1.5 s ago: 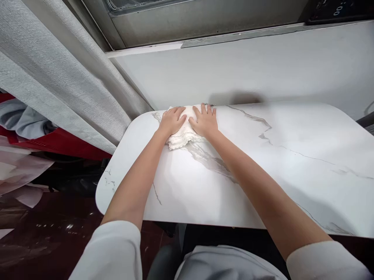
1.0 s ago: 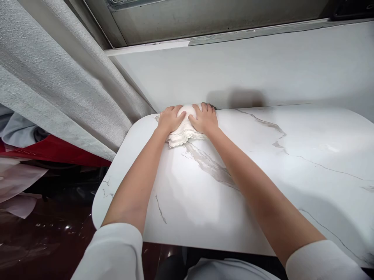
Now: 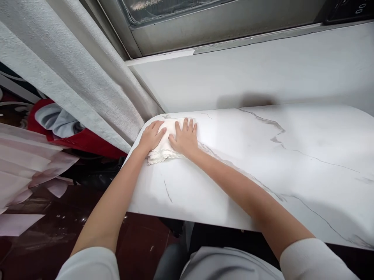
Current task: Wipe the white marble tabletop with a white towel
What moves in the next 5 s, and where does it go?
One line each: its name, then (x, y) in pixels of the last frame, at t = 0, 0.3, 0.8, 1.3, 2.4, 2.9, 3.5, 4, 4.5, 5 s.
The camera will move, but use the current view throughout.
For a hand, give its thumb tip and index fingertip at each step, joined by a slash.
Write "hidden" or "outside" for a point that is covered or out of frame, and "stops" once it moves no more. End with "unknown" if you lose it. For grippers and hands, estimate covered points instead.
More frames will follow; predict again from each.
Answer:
white towel: (167, 140) (165, 160) (142, 197) (135, 192) (167, 126) (168, 123) (156, 152) (141, 194) (161, 205) (173, 157)
left hand: (164, 128)/(165, 123) (161, 147)/(162, 138) (135, 179)/(140, 162) (132, 172)/(139, 156) (164, 116)/(165, 113) (164, 112)/(164, 111) (153, 139)/(156, 132) (135, 176)/(139, 163) (152, 189)/(153, 170) (168, 143)/(168, 135)
right hand: (171, 135)/(177, 122) (168, 161)/(172, 142) (137, 211)/(141, 182) (132, 200)/(135, 176) (168, 127)/(168, 118) (169, 123)/(168, 114) (157, 158)/(156, 142) (140, 211)/(139, 184) (158, 230)/(155, 194) (171, 152)/(175, 134)

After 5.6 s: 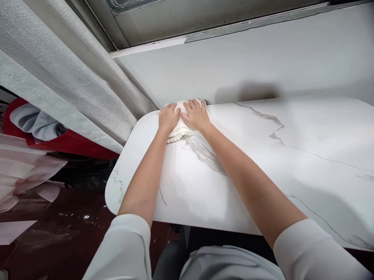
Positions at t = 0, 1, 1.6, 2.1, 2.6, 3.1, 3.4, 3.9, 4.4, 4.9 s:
white towel: (182, 121) (202, 136) (218, 203) (243, 191) (228, 139) (239, 117) (247, 118) (258, 143) (299, 207) (342, 223)
left hand: (178, 109)/(178, 105) (197, 122)/(194, 115) (216, 180)/(207, 163) (242, 172)/(234, 153) (229, 123)/(226, 116) (240, 103)/(237, 101) (247, 103)/(244, 100) (262, 126)/(253, 116) (297, 189)/(283, 160) (350, 209)/(333, 172)
right hand: (183, 113)/(184, 104) (203, 129)/(203, 116) (223, 193)/(217, 168) (247, 183)/(238, 160) (233, 130)/(228, 119) (245, 108)/(239, 101) (253, 108)/(247, 101) (265, 134)/(257, 120) (303, 194)/(292, 164) (352, 202)/(334, 170)

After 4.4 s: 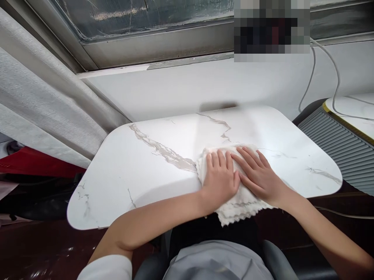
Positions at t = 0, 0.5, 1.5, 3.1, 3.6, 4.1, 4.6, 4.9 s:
white towel: (238, 184) (264, 189) (229, 123) (302, 183) (310, 169) (284, 135) (263, 120) (262, 119)
left hand: (237, 171)/(228, 152) (266, 178)/(256, 156) (226, 111)/(225, 113) (306, 175)/(294, 153) (317, 161)/(306, 144) (283, 126)/(281, 119) (263, 110)/(261, 106) (261, 108)/(258, 104)
right hand: (239, 173)/(230, 153) (268, 173)/(256, 154) (231, 111)/(226, 107) (306, 172)/(294, 151) unknown

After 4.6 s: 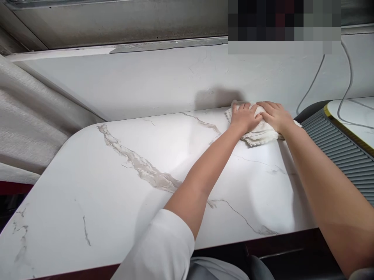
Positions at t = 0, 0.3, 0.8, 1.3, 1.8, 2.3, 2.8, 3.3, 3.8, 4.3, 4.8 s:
white towel: (259, 124) (258, 122) (277, 146) (304, 200) (282, 210) (246, 162) (230, 127) (215, 123) (216, 147) (228, 217) (193, 219)
left hand: (259, 113)/(257, 107) (258, 110)/(253, 105) (274, 135)/(268, 124) (312, 194)/(306, 170) (283, 202)/(276, 174) (249, 150)/(247, 136) (231, 117)/(231, 110) (213, 113)/(214, 106) (214, 136)/(213, 124) (227, 205)/(225, 177) (191, 206)/(192, 179)
right hand: (261, 112)/(255, 105) (258, 111)/(253, 103) (277, 132)/(270, 122) (316, 191)/(308, 168) (285, 194)/(275, 168) (252, 146)/(245, 134) (234, 116)/(229, 108) (216, 112)/(215, 104) (216, 134)/(214, 121) (228, 202)/(229, 177) (194, 203)/(192, 176)

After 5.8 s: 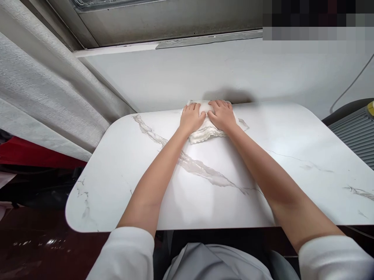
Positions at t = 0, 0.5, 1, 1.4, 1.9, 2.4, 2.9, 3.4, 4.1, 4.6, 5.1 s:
white towel: (206, 122) (191, 119) (184, 131) (185, 171) (158, 211) (155, 160) (160, 132) (157, 123) (144, 126) (131, 133) (119, 165)
left hand: (202, 112)/(200, 106) (187, 109)/(187, 104) (180, 122)/(180, 114) (179, 160)/(179, 145) (151, 195)/(155, 173) (148, 150)/(151, 140) (152, 123)/(156, 116) (149, 115)/(151, 109) (137, 117)/(142, 110) (124, 125)/(129, 117) (114, 153)/(123, 140)
right hand: (211, 111)/(208, 105) (195, 109)/(194, 105) (188, 122)/(189, 115) (186, 164)/(186, 147) (160, 218)/(154, 181) (155, 156)/(156, 140) (161, 126)/(162, 118) (158, 116)/(164, 109) (142, 121)/(150, 110) (128, 138)/(132, 123) (117, 178)/(123, 153)

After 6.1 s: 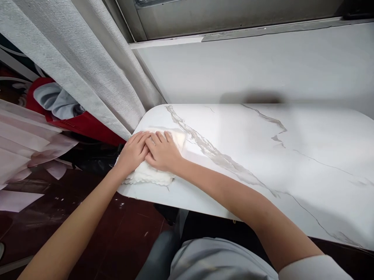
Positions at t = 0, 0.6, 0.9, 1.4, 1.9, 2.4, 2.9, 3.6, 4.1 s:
white towel: (152, 158) (175, 119) (180, 115) (194, 115) (196, 129) (192, 179) (226, 199) (222, 126) (226, 113)
left hand: (148, 143)/(154, 134) (171, 108)/(174, 103) (175, 102)/(176, 99) (191, 102)/(188, 99) (193, 118)/(190, 109) (187, 165)/(189, 148) (222, 186)/(227, 161) (221, 116)/(223, 109) (224, 99)/(225, 101)
right hand: (148, 151)/(147, 142) (175, 112)/(174, 109) (180, 106)/(179, 104) (198, 106)/(195, 101) (199, 122)/(197, 115) (191, 175)/(191, 156) (225, 198)/(217, 171) (223, 119)/(221, 111) (231, 104)/(224, 100)

